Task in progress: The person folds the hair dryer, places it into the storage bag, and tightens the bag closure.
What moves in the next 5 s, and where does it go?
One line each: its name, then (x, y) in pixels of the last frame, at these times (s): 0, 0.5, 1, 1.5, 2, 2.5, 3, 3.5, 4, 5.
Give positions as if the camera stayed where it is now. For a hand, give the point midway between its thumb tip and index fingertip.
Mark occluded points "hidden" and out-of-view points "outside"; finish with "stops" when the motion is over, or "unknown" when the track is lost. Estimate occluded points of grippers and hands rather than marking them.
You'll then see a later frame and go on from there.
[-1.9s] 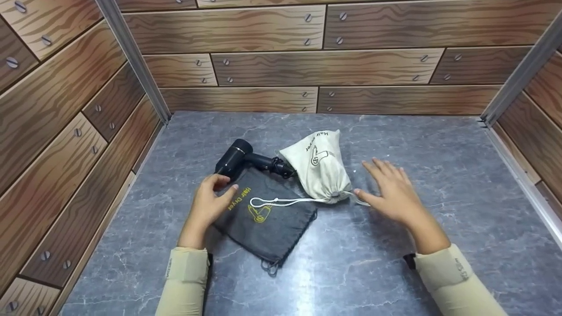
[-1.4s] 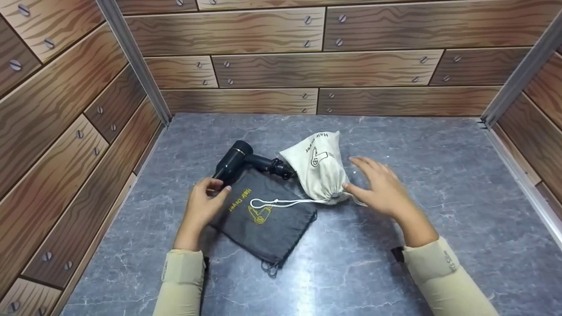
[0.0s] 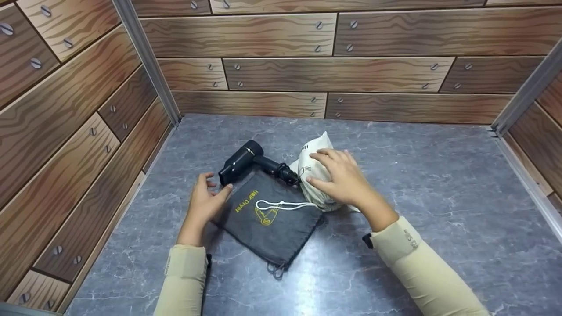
black folding hair dryer: (253, 161) (253, 161) (253, 161) (252, 161) (253, 159) (253, 160) (251, 164) (251, 166) (247, 157) (273, 156)
left hand: (232, 183) (231, 182) (233, 180) (235, 179) (234, 178) (235, 181) (233, 184) (233, 182) (228, 177) (250, 174)
right hand: (316, 170) (304, 171) (298, 172) (291, 172) (290, 175) (291, 182) (290, 182) (291, 182) (289, 175) (306, 175)

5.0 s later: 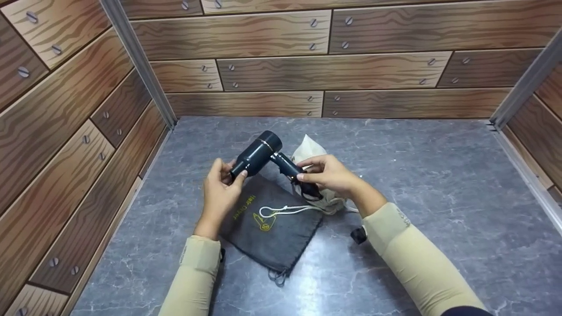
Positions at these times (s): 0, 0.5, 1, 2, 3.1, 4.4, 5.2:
black folding hair dryer: (270, 158) (278, 150) (283, 149) (287, 155) (287, 157) (297, 159) (318, 155)
left hand: (248, 177) (256, 171) (265, 170) (272, 166) (277, 169) (292, 174) (308, 247)
right hand: (304, 176) (313, 169) (317, 166) (319, 170) (317, 173) (320, 173) (343, 168)

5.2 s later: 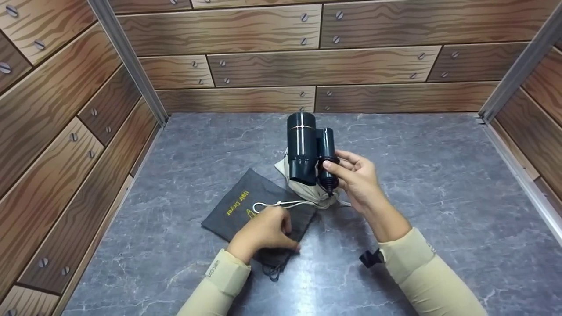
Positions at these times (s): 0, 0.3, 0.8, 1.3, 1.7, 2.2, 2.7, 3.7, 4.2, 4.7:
black folding hair dryer: (310, 150) (309, 152) (303, 168) (307, 191) (309, 202) (308, 214) (302, 218) (298, 225) (298, 230) (298, 225)
dark gray drawstring bag: (256, 216) (258, 217) (256, 215) (253, 213) (253, 214) (252, 215) (244, 209) stops
left hand: (301, 241) (297, 238) (286, 209) (281, 195) (278, 189) (277, 187) (282, 190) (288, 194) (291, 199) (292, 198)
right hand: (335, 163) (335, 164) (331, 177) (335, 195) (338, 203) (339, 213) (328, 216) (318, 223) (315, 229) (314, 220)

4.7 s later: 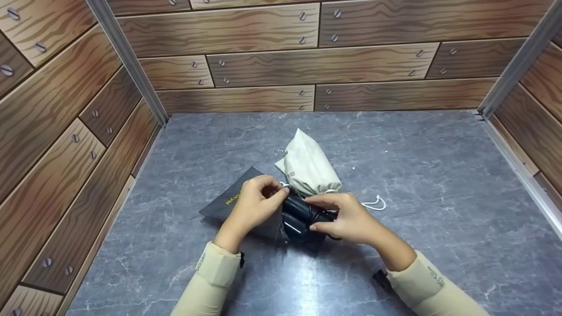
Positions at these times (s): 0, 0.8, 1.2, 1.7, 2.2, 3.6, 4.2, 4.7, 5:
dark gray drawstring bag: (243, 203) (245, 198) (246, 193) (249, 187) (254, 186) (257, 183) (263, 176) (268, 176) (273, 177)
left hand: (293, 196) (299, 196) (302, 199) (305, 201) (308, 201) (300, 196) (299, 197) (304, 199) (305, 205)
right hand: (315, 217) (316, 213) (312, 210) (311, 205) (310, 202) (294, 216) (296, 200) (306, 203) (311, 203)

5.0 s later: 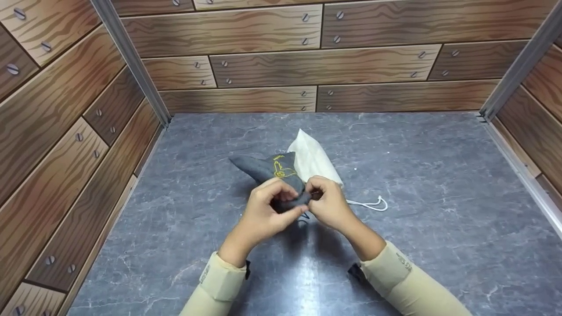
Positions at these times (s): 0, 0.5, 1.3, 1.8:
left hand: (307, 205) (284, 218) (285, 222) unknown

